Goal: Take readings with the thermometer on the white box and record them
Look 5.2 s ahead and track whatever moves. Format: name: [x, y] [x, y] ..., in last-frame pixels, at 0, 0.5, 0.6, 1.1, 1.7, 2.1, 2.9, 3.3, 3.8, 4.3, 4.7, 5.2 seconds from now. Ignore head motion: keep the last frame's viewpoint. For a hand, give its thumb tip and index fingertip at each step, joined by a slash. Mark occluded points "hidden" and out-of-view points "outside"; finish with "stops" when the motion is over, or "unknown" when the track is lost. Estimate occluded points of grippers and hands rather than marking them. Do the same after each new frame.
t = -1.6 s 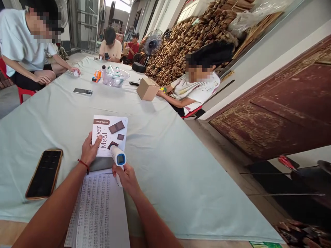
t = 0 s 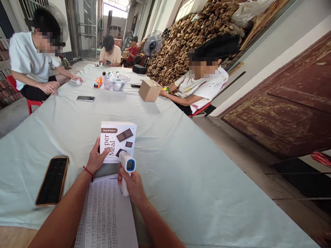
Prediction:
white Super Meal box: [117, 142] [117, 141] [117, 140] [103, 133] [104, 134] [107, 135] stops
white and blue infrared thermometer: [127, 167] [126, 168] [128, 167] [131, 165] [137, 161] [149, 164] [153, 171] stops
black pen: [141, 195] [141, 195] [141, 195] [141, 195] [141, 195] [141, 195] [145, 164] [143, 171] [138, 169] stops
left hand: [110, 148]/[102, 135] [112, 150]/[104, 137] [110, 149]/[103, 138] [102, 143]/[90, 134] [100, 143]/[94, 136] [99, 152]/[91, 152] [108, 162]/[110, 164] [116, 164]/[117, 161] [116, 167]/[117, 164] stops
right hand: [120, 167]/[117, 169] [119, 167]/[118, 169] [121, 168]/[120, 172] [125, 167]/[126, 172] [133, 167]/[136, 161] [137, 177]/[144, 180] [148, 166]/[144, 161] [136, 164]/[133, 161] [124, 164]/[123, 164] [127, 165]/[126, 167] stops

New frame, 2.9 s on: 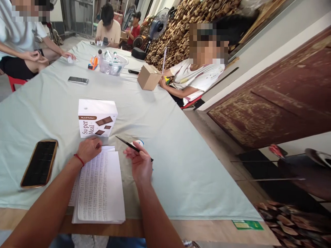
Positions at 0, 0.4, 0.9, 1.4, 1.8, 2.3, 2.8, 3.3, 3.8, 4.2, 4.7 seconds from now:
black pen: [134, 148] [132, 155] [127, 153] [129, 152] [128, 152] [127, 153] [127, 153] [131, 152] [127, 154] stops
left hand: [98, 147]/[100, 149] [106, 149]/[107, 146] [106, 152]/[107, 150] stops
right hand: [137, 150]/[134, 146] [125, 149]/[123, 146] [114, 149]/[113, 149] [116, 150]/[116, 152] [115, 150]/[115, 153] [114, 150]/[114, 152] [114, 150]/[114, 153] [117, 149]/[117, 151] [114, 151]/[114, 154] stops

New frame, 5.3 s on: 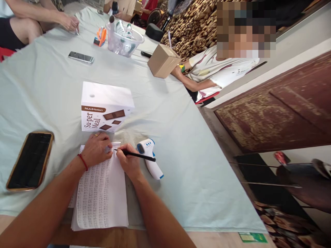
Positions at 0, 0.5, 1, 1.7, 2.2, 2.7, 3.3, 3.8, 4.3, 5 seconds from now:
white Super Meal box: [106, 107] [106, 107] [106, 107] [106, 107] [106, 107] [106, 110] [105, 112] stops
white and blue infrared thermometer: [149, 157] [149, 157] [149, 157] [149, 157] [149, 157] [147, 146] [119, 145] stops
black pen: [135, 154] [135, 155] [135, 154] [137, 155] [131, 162] [128, 146] stops
left hand: [109, 150]/[109, 149] [109, 150]/[110, 149] [109, 150]/[110, 149] [109, 150]/[110, 149] [95, 127]/[87, 120] unknown
right hand: [120, 150]/[119, 153] [120, 150]/[120, 153] [120, 150]/[120, 153] [122, 150]/[121, 153] [128, 148]/[119, 140] [143, 153]/[146, 152] [110, 146]/[105, 149] [107, 145]/[105, 154] [107, 145]/[105, 152] [108, 147]/[107, 151]

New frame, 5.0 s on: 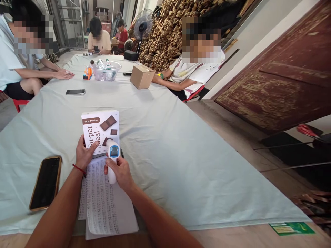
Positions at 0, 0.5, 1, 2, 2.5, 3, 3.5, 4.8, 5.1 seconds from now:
white Super Meal box: [101, 132] [93, 130] [83, 129] stops
white and blue infrared thermometer: [112, 156] [133, 145] [139, 148] [140, 155] stops
black pen: [122, 154] [122, 154] [122, 154] [137, 167] [135, 163] stops
right hand: [106, 159]/[107, 163] [126, 147]/[128, 150] [138, 152]/[143, 149] [127, 154]/[122, 156] [122, 160]/[124, 162] stops

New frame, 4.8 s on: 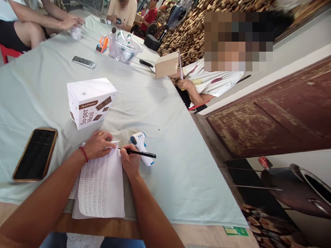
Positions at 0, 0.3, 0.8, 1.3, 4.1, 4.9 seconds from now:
white Super Meal box: [92, 103] [92, 103] [92, 103] [92, 103] [114, 113] [112, 112]
white and blue infrared thermometer: [142, 147] [142, 147] [142, 147] [142, 147] [126, 139] [122, 139]
black pen: [137, 152] [137, 152] [136, 152] [136, 153] hidden [132, 139]
left hand: [109, 148]/[114, 149] [109, 148]/[114, 149] [109, 148]/[114, 149] [109, 148]/[114, 150] [105, 125]/[101, 118] [104, 124]/[100, 119]
right hand: [123, 149]/[123, 152] [124, 149]/[123, 151] [123, 148]/[123, 151] [123, 148]/[123, 151] [125, 145]/[122, 148] [123, 142]/[117, 150]

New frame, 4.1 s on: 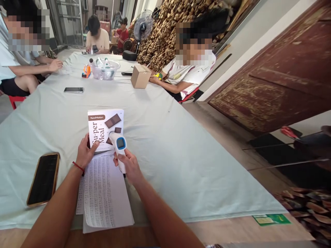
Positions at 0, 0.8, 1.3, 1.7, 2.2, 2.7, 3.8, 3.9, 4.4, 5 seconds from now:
white Super Meal box: [105, 129] [104, 128] [104, 128] [102, 128] [84, 123] [86, 125] [89, 128] stops
white and blue infrared thermometer: [119, 148] [116, 150] [115, 150] [125, 149] [130, 146] [137, 144] [137, 151] stops
black pen: hidden [123, 147] [123, 147] [123, 147] [123, 147] [123, 147] [135, 160] [134, 159] [129, 160] [128, 160]
left hand: [99, 141]/[96, 135] [98, 140]/[95, 137] [98, 140]/[96, 135] [99, 139]/[94, 132] [84, 135]/[72, 128] [85, 142]/[71, 132] [109, 159]/[111, 158] stops
right hand: [118, 155]/[117, 157] [114, 152]/[114, 160] [114, 153]/[113, 160] [119, 155]/[121, 153] [124, 151]/[124, 148] [135, 149]/[141, 142] [120, 156]/[118, 155] [118, 157]/[117, 157] [116, 159]/[115, 160] [115, 159]/[114, 160]

